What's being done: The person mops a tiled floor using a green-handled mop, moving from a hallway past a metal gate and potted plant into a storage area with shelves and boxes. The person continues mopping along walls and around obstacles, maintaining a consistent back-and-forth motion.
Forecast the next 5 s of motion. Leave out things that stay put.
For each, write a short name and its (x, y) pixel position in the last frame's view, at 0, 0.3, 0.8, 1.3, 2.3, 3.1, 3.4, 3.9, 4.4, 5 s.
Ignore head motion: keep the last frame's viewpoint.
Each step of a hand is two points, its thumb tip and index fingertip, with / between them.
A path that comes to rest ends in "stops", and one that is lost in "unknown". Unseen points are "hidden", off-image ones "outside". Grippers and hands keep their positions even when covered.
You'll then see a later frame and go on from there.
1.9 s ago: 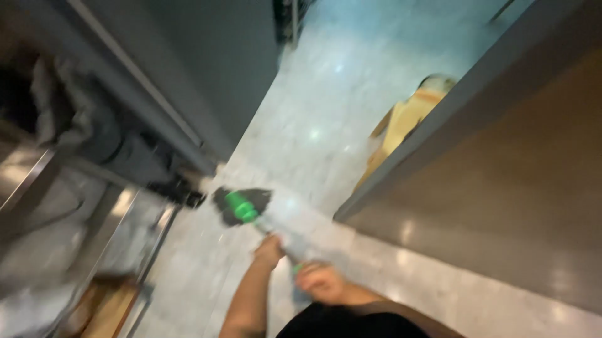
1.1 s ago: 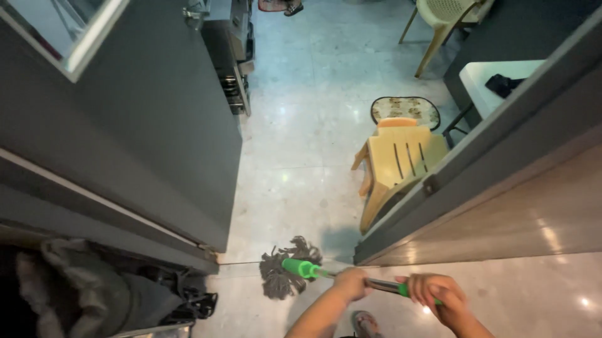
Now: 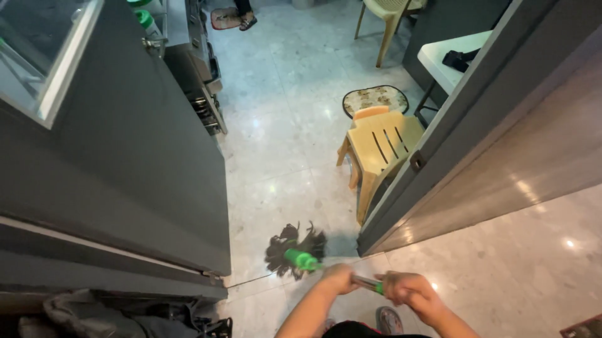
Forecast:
green-handled string mop: (320, 269) (277, 278) (365, 274) (275, 296) outside outside outside outside outside outside
left hand: (360, 288)/(352, 284) (308, 287)/(306, 282) (400, 302)/(394, 297) (314, 297)/(307, 297) outside outside outside outside outside outside
right hand: (401, 292)/(405, 304) (341, 315)/(347, 319) (443, 332)/outside (350, 304)/(350, 312) outside outside outside outside outside outside

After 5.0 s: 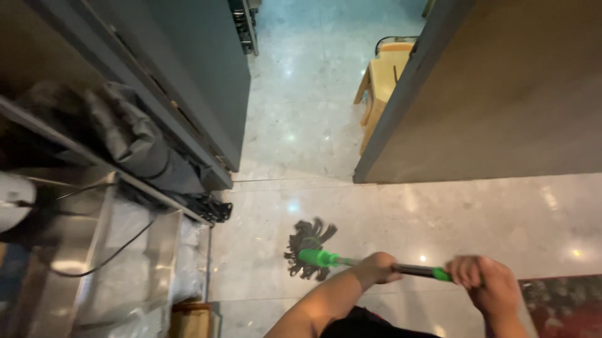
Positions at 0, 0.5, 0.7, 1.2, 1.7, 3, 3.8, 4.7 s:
green-handled string mop: (349, 262) (248, 313) (301, 325) (316, 335) outside outside outside outside
left hand: (401, 281)/(392, 279) (296, 322)/(293, 311) outside outside outside outside outside outside
right hand: (485, 260)/(475, 282) outside outside outside outside outside outside unknown

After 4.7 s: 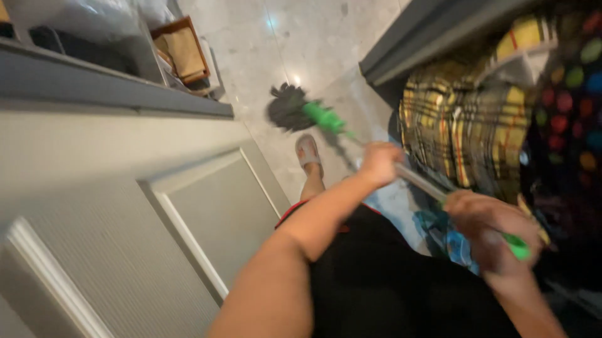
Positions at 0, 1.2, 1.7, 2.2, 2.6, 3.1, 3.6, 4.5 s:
green-handled string mop: (356, 139) (359, 250) (384, 234) (447, 335) outside outside (431, 330) outside
left hand: (398, 167)/(394, 161) (390, 263)/(387, 254) (381, 247)/(380, 244) outside outside outside outside outside
right hand: (482, 228)/(464, 230) outside outside outside outside outside outside outside

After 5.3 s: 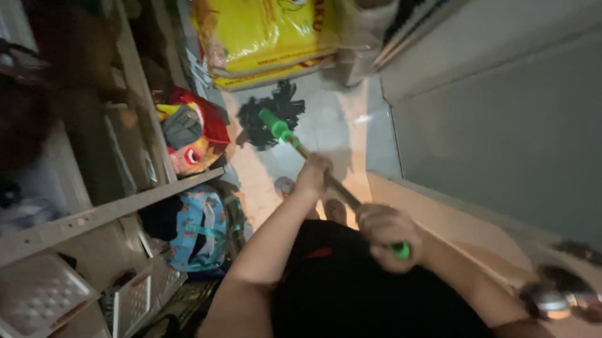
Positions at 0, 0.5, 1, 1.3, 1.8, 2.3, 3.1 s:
green-handled string mop: (299, 147) (389, 161) (309, 221) (395, 214) (307, 270) (373, 298) (358, 328)
left hand: (330, 174)/(330, 170) (405, 184)/(407, 184) (332, 217)/(329, 216) (401, 218)/(402, 216) (334, 263)/(334, 261) (393, 297)/(395, 297) (378, 311)/(377, 313)
right hand: (376, 241)/(383, 242) (455, 276)/(454, 280) (389, 323)/(399, 319) outside outside outside outside

